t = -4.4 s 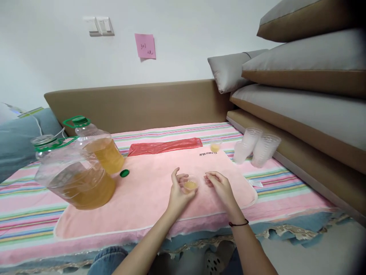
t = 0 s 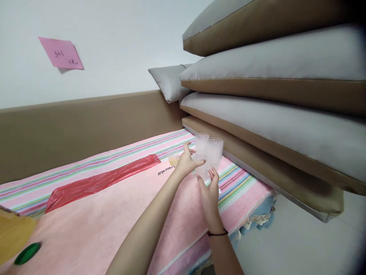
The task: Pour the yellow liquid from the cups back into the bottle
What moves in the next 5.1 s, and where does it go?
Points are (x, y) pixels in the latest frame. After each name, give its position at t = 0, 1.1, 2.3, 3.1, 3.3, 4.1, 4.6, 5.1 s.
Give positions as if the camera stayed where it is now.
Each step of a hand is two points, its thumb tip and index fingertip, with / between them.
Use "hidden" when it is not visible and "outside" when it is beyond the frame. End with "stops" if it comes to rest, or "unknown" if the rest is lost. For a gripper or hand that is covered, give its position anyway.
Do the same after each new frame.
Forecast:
clear plastic cup: (199, 157) (118, 252) (123, 268) stops
short stack of clear plastic cups: (205, 173) (198, 187) (155, 242) stops
left hand: (205, 162)/(192, 143) (107, 271)/(95, 232) unknown
right hand: (199, 175)/(212, 167) (189, 191)/(204, 178) outside outside outside unknown

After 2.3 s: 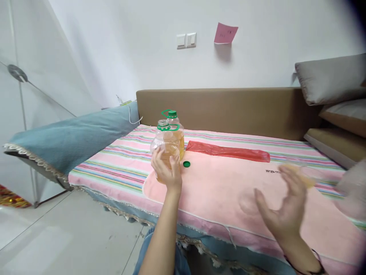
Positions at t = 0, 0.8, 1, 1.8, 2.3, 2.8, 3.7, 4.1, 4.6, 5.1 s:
large uncapped plastic bottle with green handle: (166, 153) (164, 154) (163, 155) (219, 172) (346, 271) outside outside outside outside outside
right hand: (253, 190)/(279, 170) (162, 163)/(173, 146) (160, 164)/(176, 144) (220, 180)/(243, 148) (355, 273)/(362, 206) outside outside outside/(352, 242) unknown

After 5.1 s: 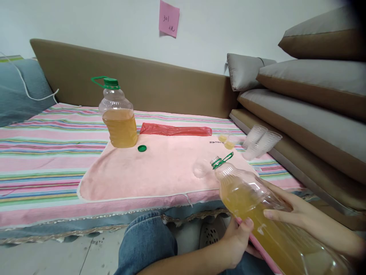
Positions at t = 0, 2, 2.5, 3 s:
left hand: (247, 219)/(252, 214) (245, 213)/(251, 209) stops

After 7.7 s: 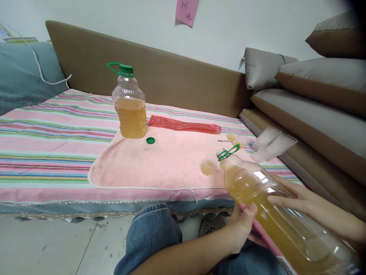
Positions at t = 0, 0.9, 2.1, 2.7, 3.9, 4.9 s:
clear plastic cup: (209, 166) (209, 166) (209, 166) (209, 166) (216, 159) (250, 144)
large uncapped plastic bottle with green handle: (274, 212) (222, 171) (127, 134) (123, 133) stops
left hand: (255, 202)/(257, 200) (213, 190)/(201, 155) (91, 154)/(96, 148) (111, 143)/(128, 151) (221, 164)/(206, 147) (255, 148)/(244, 136)

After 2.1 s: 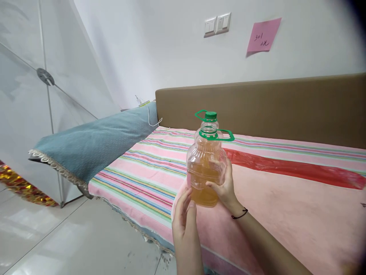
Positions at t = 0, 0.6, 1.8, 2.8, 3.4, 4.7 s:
left hand: (191, 200)/(191, 189) (215, 198)/(227, 205) outside outside outside unknown

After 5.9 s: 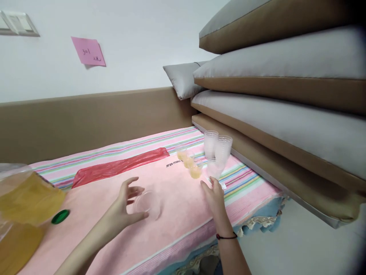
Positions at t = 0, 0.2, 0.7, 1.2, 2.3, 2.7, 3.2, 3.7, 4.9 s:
clear plastic cup: (196, 171) (196, 171) (196, 171) (196, 171) (197, 174) (196, 175) (193, 177) (186, 187) hidden
clear plastic cup: (148, 205) (140, 216) (143, 224) (148, 225) stops
large uncapped plastic bottle with green handle: (14, 241) (14, 241) (14, 241) (14, 241) (14, 241) (14, 241) (14, 241) (14, 241) outside
left hand: (148, 209)/(139, 180) (138, 221)/(128, 195) (140, 240)/(130, 204) (131, 248)/(118, 208) (135, 257)/(119, 212) (137, 259)/(123, 213) (140, 254)/(128, 209) (80, 239)/(89, 231) outside
right hand: (203, 180)/(208, 176) (202, 181)/(208, 176) (190, 185)/(192, 177) unknown

